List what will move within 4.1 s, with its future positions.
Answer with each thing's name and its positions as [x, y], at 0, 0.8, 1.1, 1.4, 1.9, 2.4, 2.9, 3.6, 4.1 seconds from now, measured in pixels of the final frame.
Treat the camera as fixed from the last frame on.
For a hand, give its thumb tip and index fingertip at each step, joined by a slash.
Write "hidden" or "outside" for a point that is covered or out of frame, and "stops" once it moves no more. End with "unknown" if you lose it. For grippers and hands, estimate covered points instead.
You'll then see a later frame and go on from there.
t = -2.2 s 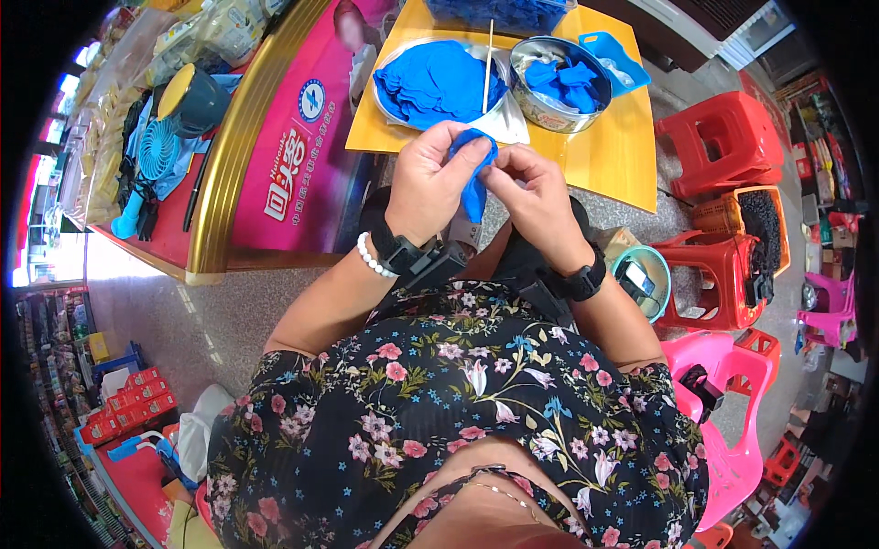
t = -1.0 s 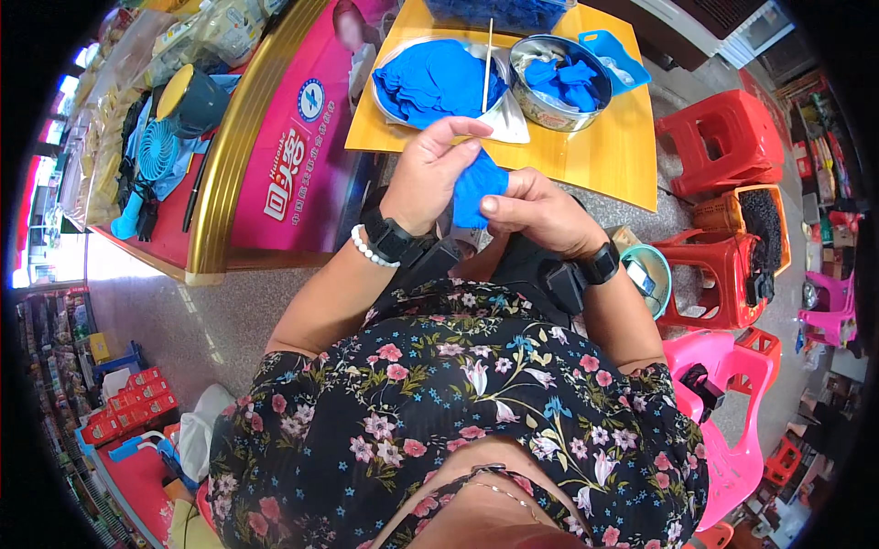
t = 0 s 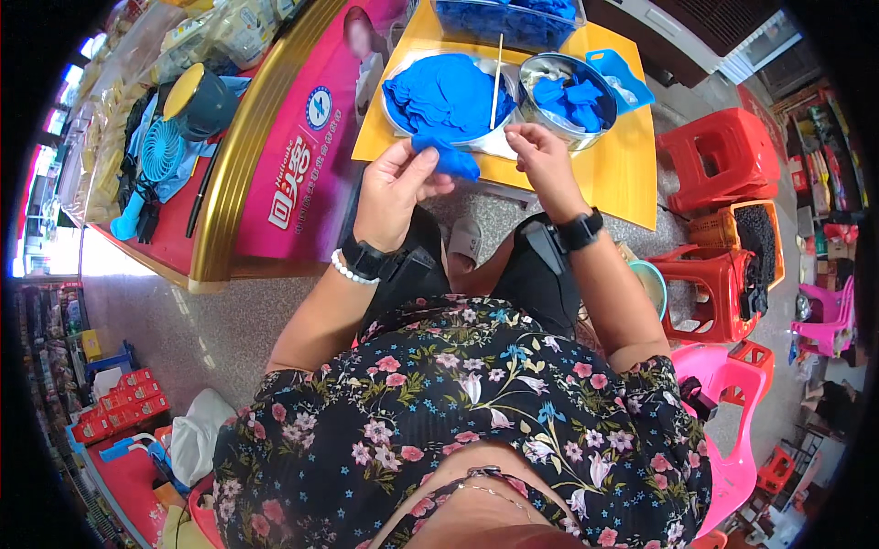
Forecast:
blue fabric piece: [448, 156] [404, 159] [395, 149] [408, 138] [421, 135] [464, 135] [481, 141] [478, 157] [490, 159]
wooden stick: [496, 81] [482, 75] [527, 79] [457, 166] [477, 180] [484, 162] [501, 164] [501, 174] [514, 185]
left hand: [424, 149]/[437, 147] [387, 138]/[412, 132] [376, 120]/[401, 121] [373, 104]/[400, 101] [386, 101]/[409, 94] [442, 111]/[451, 127] [465, 112]/[466, 123] [472, 127]/[470, 140] [470, 130]/[488, 137]
right hand: [510, 133]/[504, 134] [498, 100]/[513, 88] [526, 150]/[512, 139] [537, 223]/[514, 232] [543, 235]/[522, 235] [515, 209]/[501, 213] [521, 203]/[506, 208] [523, 211]/[505, 200] [531, 208]/[508, 197]

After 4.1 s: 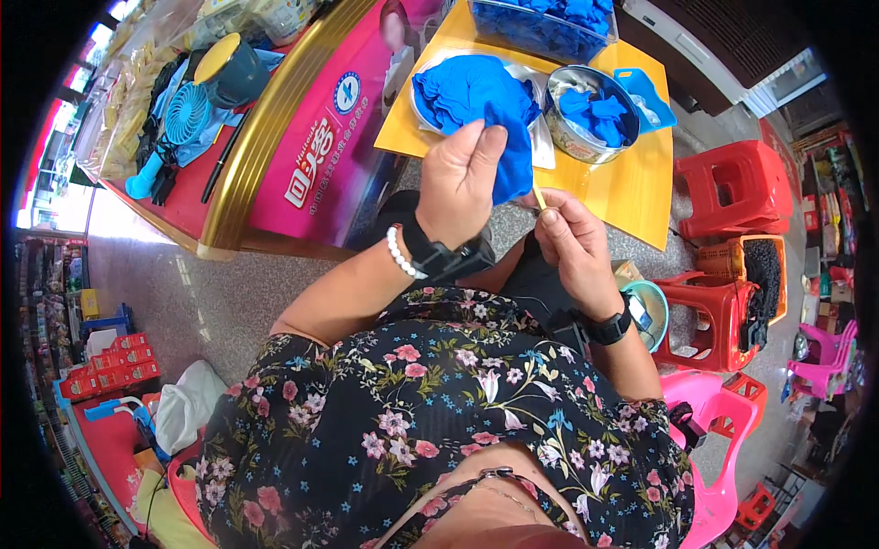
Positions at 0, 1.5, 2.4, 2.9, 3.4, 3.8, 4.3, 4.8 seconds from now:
blue fabric piece: [512, 159] [502, 163] [512, 165] [532, 161] [529, 164] [527, 170] [526, 172] [521, 179]
left hand: [496, 129]/[512, 138] [471, 106]/[498, 119] [493, 108]/[503, 93] [513, 135]/[516, 134] [510, 130]/[508, 125] [517, 141]/[515, 140] [512, 144]/[483, 171] [501, 141]/[495, 166]

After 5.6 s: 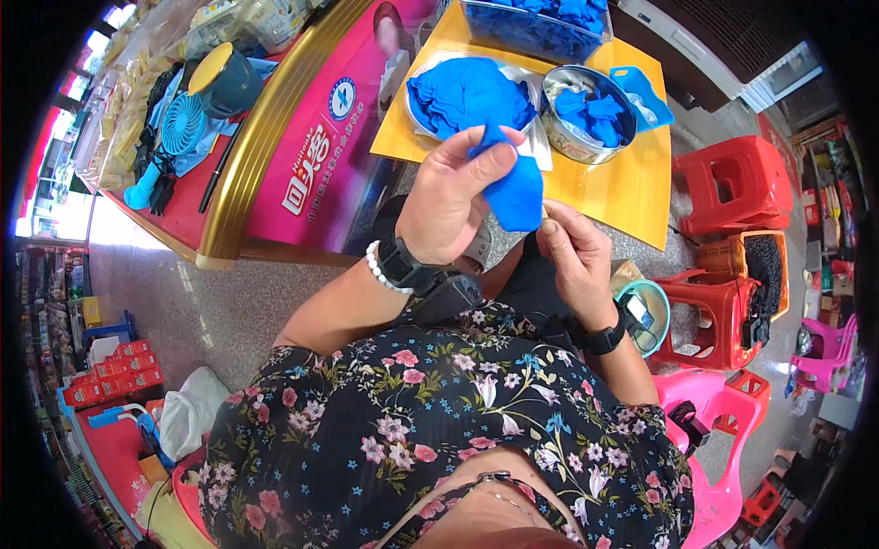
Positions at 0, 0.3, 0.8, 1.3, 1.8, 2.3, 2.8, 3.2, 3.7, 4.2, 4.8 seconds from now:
blue fabric piece: [512, 184] [510, 187] [511, 189] [500, 169] [489, 184] [487, 184] [502, 186] [497, 179] [496, 179] [506, 190] [504, 172]
wooden stick: [544, 211] [540, 216] [541, 219] [531, 191] [522, 212] [516, 193] [527, 200] [524, 192] [523, 193] [531, 220] [529, 208]
left hand: [508, 145]/[514, 137] [505, 148]/[514, 129] [494, 148]/[499, 140] [469, 125]/[494, 117] [532, 193]/[534, 179] [493, 147]/[504, 137] [492, 143]/[503, 142] [483, 142]/[487, 141] [489, 140]/[501, 132] [524, 170]/[526, 166] [499, 141]/[481, 161]
right hand: [546, 222]/[536, 198] [541, 230]/[530, 210] [544, 231]/[531, 212] [542, 224]/[530, 206] [533, 233]/[519, 213] [538, 235]/[524, 214] [541, 233]/[523, 214] [538, 228]/[524, 208] [539, 235]/[521, 217] [540, 231]/[516, 220] unknown

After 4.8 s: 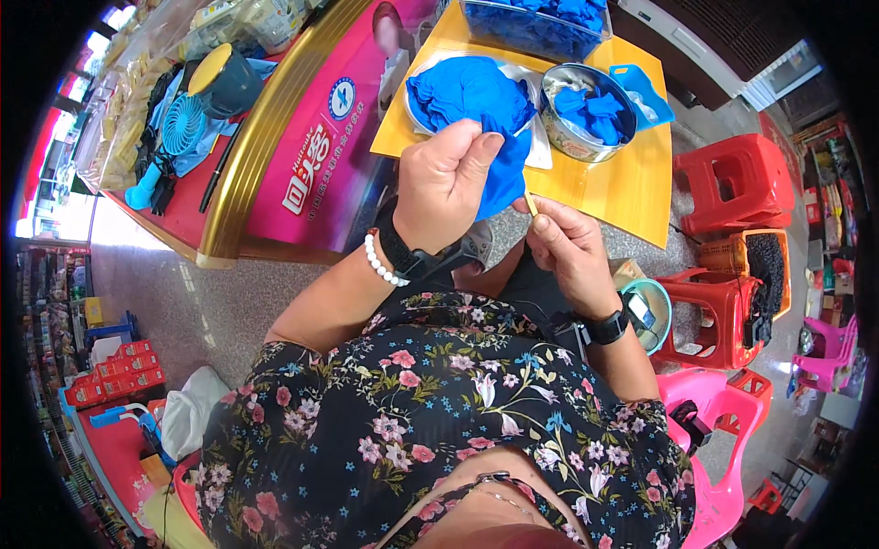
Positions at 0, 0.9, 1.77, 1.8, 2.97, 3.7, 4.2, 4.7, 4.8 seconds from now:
blue fabric piece: [503, 170] [496, 176] [485, 174] [486, 174] [500, 181] [484, 167] [499, 165] [503, 160] [492, 175]
wooden stick: [528, 206] [525, 190] [516, 180] [515, 179] [531, 207] [522, 186] [524, 177] [534, 181] [528, 186]
left hand: [497, 139]/[480, 159] [487, 143]/[470, 169] [458, 142]/[471, 158] [458, 144]/[472, 157] [495, 155]/[488, 156] [464, 130]/[462, 125] [518, 231]/[524, 223] [490, 151]/[491, 122] [488, 147]/[495, 135]

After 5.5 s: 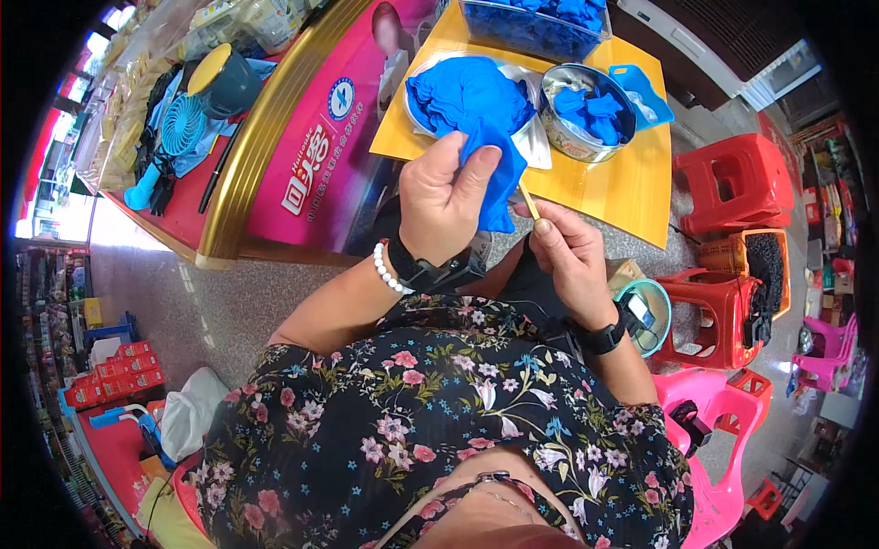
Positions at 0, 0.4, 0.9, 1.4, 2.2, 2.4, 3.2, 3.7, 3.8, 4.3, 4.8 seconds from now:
blue fabric piece: [497, 176] [477, 158] [489, 179] [505, 178] [482, 175] [481, 181] [474, 178] [487, 191] [498, 186] [493, 177] [486, 207]
wooden stick: [523, 189] [518, 179] [535, 208] [530, 198] [512, 207] [524, 203] [515, 187] [520, 217] [537, 208] [527, 202] [521, 209]
left hand: [497, 155]/[473, 173] [502, 149]/[493, 143] [522, 185]/[515, 157] [499, 161]/[491, 162] [507, 181]/[502, 164] [510, 191]/[506, 178] [485, 139]/[493, 145] [487, 122]/[510, 125] [458, 112]/[500, 110] [484, 154]/[500, 136] [503, 169]/[504, 169]
right hand: [539, 225]/[519, 212] [549, 224]/[533, 208] [543, 223]/[529, 208] [542, 229]/[523, 217] [536, 234]/[523, 218] [538, 229]/[523, 214] [551, 220]/[541, 207] [550, 237]/[535, 233] [559, 231]/[536, 227] [548, 229]/[530, 218] [544, 235]/[526, 224]

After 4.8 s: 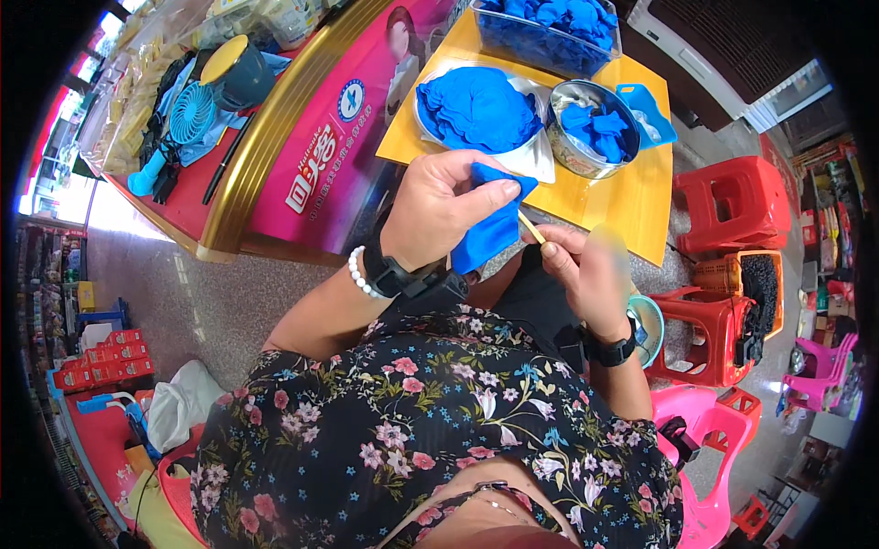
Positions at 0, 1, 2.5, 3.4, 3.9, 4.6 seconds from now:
blue fabric piece: [493, 217] [493, 201] [500, 196] [508, 193] [504, 201] [495, 201]
left hand: [511, 181]/[512, 181] [514, 174]/[519, 171] [499, 162]/[486, 170] [503, 165]/[492, 170] [504, 160]/[507, 152] [521, 181]/[524, 168]
right hand: [546, 247]/[528, 236] [530, 235]/[513, 225] [536, 238]/[520, 224] [540, 229]/[524, 215] [541, 240]/[529, 222] [538, 244]/[527, 230]

